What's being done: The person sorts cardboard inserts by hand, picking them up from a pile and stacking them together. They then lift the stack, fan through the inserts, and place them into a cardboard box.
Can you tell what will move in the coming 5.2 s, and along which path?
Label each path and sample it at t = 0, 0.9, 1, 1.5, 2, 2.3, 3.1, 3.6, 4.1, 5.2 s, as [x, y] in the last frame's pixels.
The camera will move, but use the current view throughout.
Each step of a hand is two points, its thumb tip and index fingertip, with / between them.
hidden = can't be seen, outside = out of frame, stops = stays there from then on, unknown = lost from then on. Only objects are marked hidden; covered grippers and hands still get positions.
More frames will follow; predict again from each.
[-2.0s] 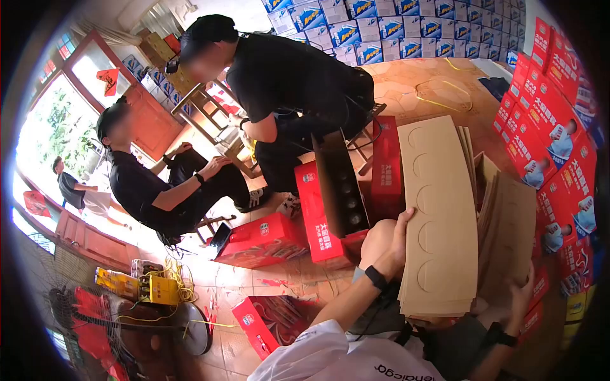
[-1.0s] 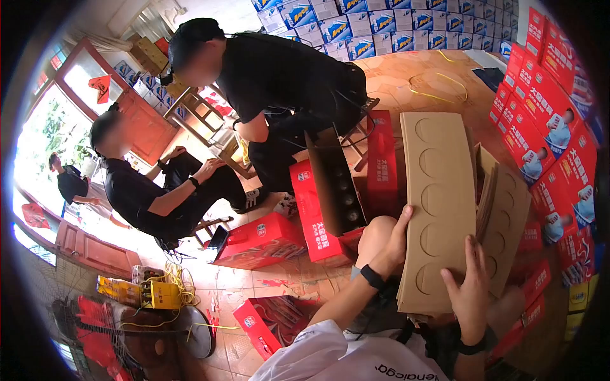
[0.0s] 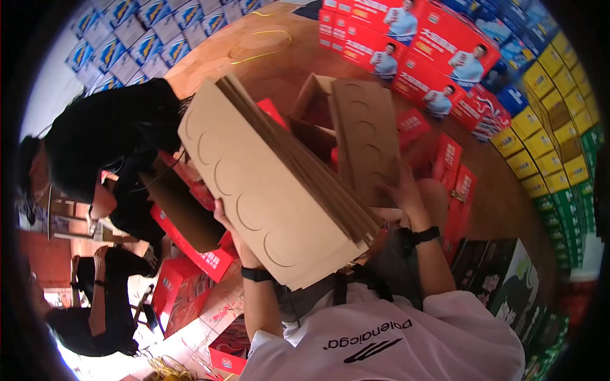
stack of brown cardboard inserts: [272, 183] [258, 186] [260, 182] [253, 185] [265, 187] [259, 190] [248, 189] [247, 186] [258, 188] [269, 189]
brown die-cut cardboard insert: [368, 141] [267, 165] [251, 179] hidden hidden hidden hidden hidden hidden hidden
brown die-cut cardboard insert: hidden [360, 139] [360, 139] [360, 139] [371, 145] [380, 142] [312, 131] [234, 192] hidden hidden
brown die-cut cardboard insert: hidden hidden hidden hidden hidden hidden hidden [365, 141] [365, 141] [379, 141]
left hand: [218, 203]/[236, 179] [223, 198]/[247, 176] [220, 199]/[245, 178] [215, 210]/[243, 183] [206, 211]/[221, 186] [204, 214]/[219, 189] [211, 210]/[236, 181] [210, 213]/[238, 184] [204, 219]/[221, 186] [211, 206]/[228, 181]
right hand: [380, 183]/[399, 154] [338, 208]/[353, 145] [318, 222]/[328, 164] [309, 237]/[311, 183] [373, 185]/[401, 159] [393, 173]/[415, 145] [393, 200]/[409, 126] [294, 235]/[288, 182] [364, 169]/[387, 135] [393, 181]/[418, 145]

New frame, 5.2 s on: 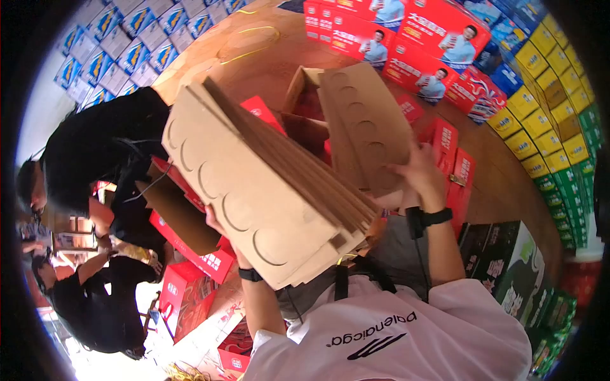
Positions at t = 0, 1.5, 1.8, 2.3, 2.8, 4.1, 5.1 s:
stack of brown cardboard inserts: [262, 186] [239, 179] [260, 172] [250, 176] stops
brown die-cut cardboard insert: [372, 129] [237, 174] hidden hidden hidden hidden hidden
brown die-cut cardboard insert: hidden [341, 127] [341, 127] [355, 127] [355, 127] [354, 128] [391, 81]
left hand: [205, 207]/[222, 181] [217, 208]/[249, 190] [217, 207]/[240, 188] [203, 215]/[223, 182] [202, 211]/[227, 183] [206, 207]/[233, 187] [216, 205]/[237, 188]
right hand: [389, 169]/[413, 130] [289, 233]/[296, 169] [358, 164]/[371, 134] [371, 160]/[380, 141] [387, 164]/[393, 140] [391, 162]/[397, 141] [453, 121]/[448, 99]

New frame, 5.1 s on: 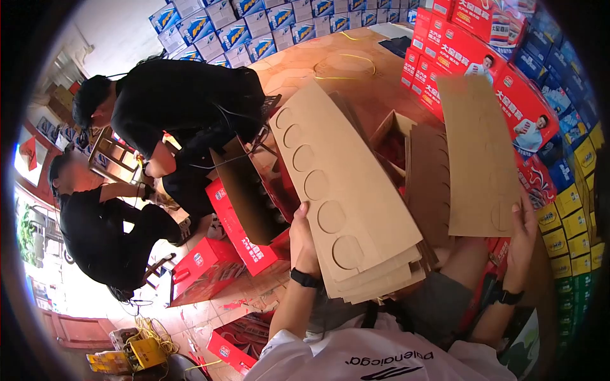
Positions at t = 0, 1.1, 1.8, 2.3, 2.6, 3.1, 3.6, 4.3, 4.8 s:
stack of brown cardboard inserts: [347, 192] [353, 192] [370, 195] [366, 195] [369, 198] [351, 201] [343, 205] [353, 190] [354, 193]
brown die-cut cardboard insert: [481, 157] [354, 186] hidden hidden hidden hidden hidden hidden hidden
brown die-cut cardboard insert: hidden [437, 173] [437, 173] [437, 173] [437, 173] [437, 173] [433, 185] [476, 164] [378, 184]
left hand: [303, 205]/[324, 197] [304, 206]/[325, 210] [325, 210]/[347, 215] [334, 218]/[334, 223] [301, 213]/[335, 197] [300, 214]/[325, 194] [297, 216]/[320, 201] [313, 213]/[333, 199] [313, 210]/[336, 206]
right hand: [515, 204]/[516, 185] [408, 240]/[416, 199] [411, 228]/[410, 199] [401, 227]/[410, 184] [401, 220]/[411, 167] [439, 197]/[439, 168] [430, 216]/[461, 199] [502, 203]/[502, 187] [439, 258]/[446, 205]

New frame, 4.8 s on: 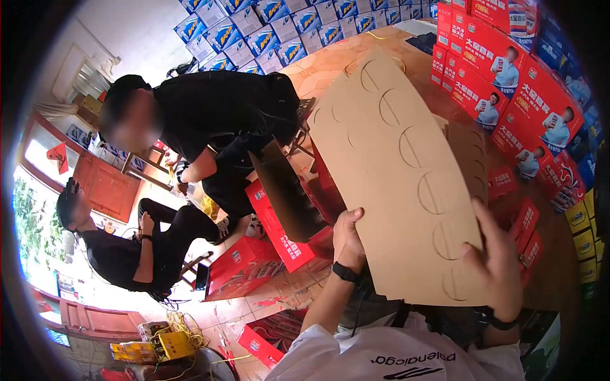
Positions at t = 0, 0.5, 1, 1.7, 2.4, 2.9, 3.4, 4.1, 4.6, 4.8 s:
brown die-cut cardboard insert: [410, 181] [378, 189] hidden hidden hidden hidden hidden hidden hidden hidden
brown die-cut cardboard insert: [470, 167] [470, 167] [470, 167] [470, 167] [470, 167] [470, 167] [470, 167] [470, 167] [462, 178] [466, 178]
left hand: [350, 208]/[371, 204] [332, 209]/[364, 203] [341, 210]/[363, 202] [357, 213]/[375, 198] [347, 205]/[365, 203] [373, 201]/[382, 206] [378, 199]/[381, 199] [340, 212]/[360, 210] [330, 212]/[353, 204] [332, 211]/[356, 206]
right hand: [466, 252]/[473, 200] [428, 245]/[431, 194] [435, 233]/[450, 177] [420, 262]/[443, 190] [407, 248]/[431, 188] [427, 234]/[440, 186] [428, 236]/[444, 185] [477, 245]/[455, 206] [481, 209]/[483, 197] [477, 211]/[488, 192]

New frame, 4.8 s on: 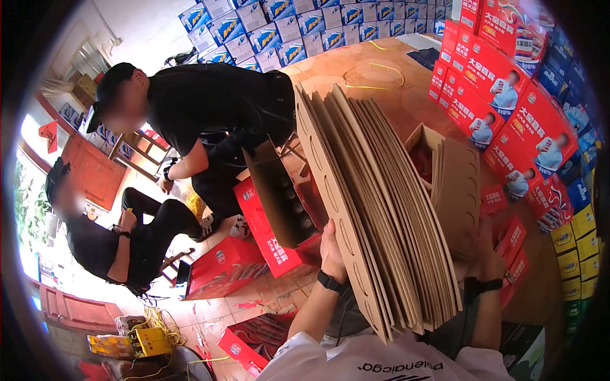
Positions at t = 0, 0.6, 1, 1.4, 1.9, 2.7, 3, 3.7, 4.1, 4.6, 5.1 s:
stack of brown cardboard inserts: [379, 211] [385, 208] [385, 208] [386, 204] [386, 204] [384, 204] [392, 201] [385, 205] [375, 211] [368, 215] [372, 217]
brown die-cut cardboard insert: [459, 195] [460, 196] [461, 196] [464, 193] [467, 192] [382, 209] [386, 196] hidden hidden hidden hidden
left hand: [325, 220]/[348, 216] [331, 220]/[353, 218] [330, 218]/[353, 214] [333, 216]/[354, 214] [338, 217]/[355, 218] [349, 223]/[353, 219] [340, 214]/[355, 213] unknown
right hand: [467, 229]/[479, 210] [468, 234]/[478, 214] [476, 234]/[483, 218] [484, 231]/[492, 217] [493, 224]/[492, 218] [443, 289]/[448, 258] [446, 284]/[449, 252] [397, 306]/[406, 257] [458, 278]/[488, 206] [409, 281]/[421, 224] [407, 270]/[421, 213]

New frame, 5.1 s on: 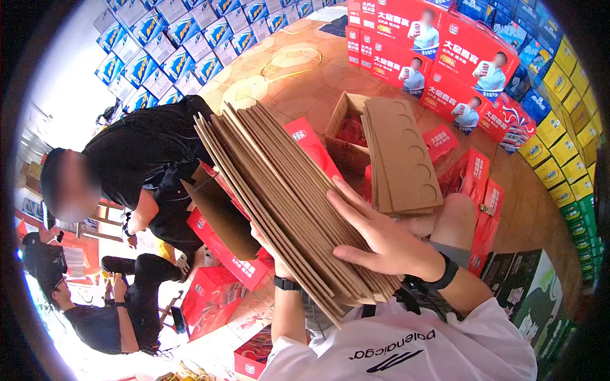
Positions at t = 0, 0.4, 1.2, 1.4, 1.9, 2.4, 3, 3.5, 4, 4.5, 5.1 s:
stack of brown cardboard inserts: [294, 210] [285, 210] [309, 210] [309, 213] [298, 205] [212, 175] [225, 203] [245, 229] [260, 193] [338, 196] [324, 271]
left hand: [259, 226]/[280, 201] [264, 224]/[284, 200] [268, 225]/[289, 202] [265, 223]/[290, 196] [258, 224]/[281, 191] [189, 267]/[201, 210] [198, 292]/[214, 242] [212, 297]/[226, 255] [236, 275]/[244, 233] [304, 290]/[291, 229] [283, 276]/[298, 268]
right hand: [336, 253]/[332, 191] [341, 276]/[316, 231] [299, 221]/[294, 148] [294, 215]/[294, 148] [320, 247]/[312, 174] [328, 278]/[301, 140] [330, 283]/[331, 168] [367, 302]/[352, 184] [352, 275]/[352, 174] [403, 257]/[380, 204] [352, 257]/[339, 237]

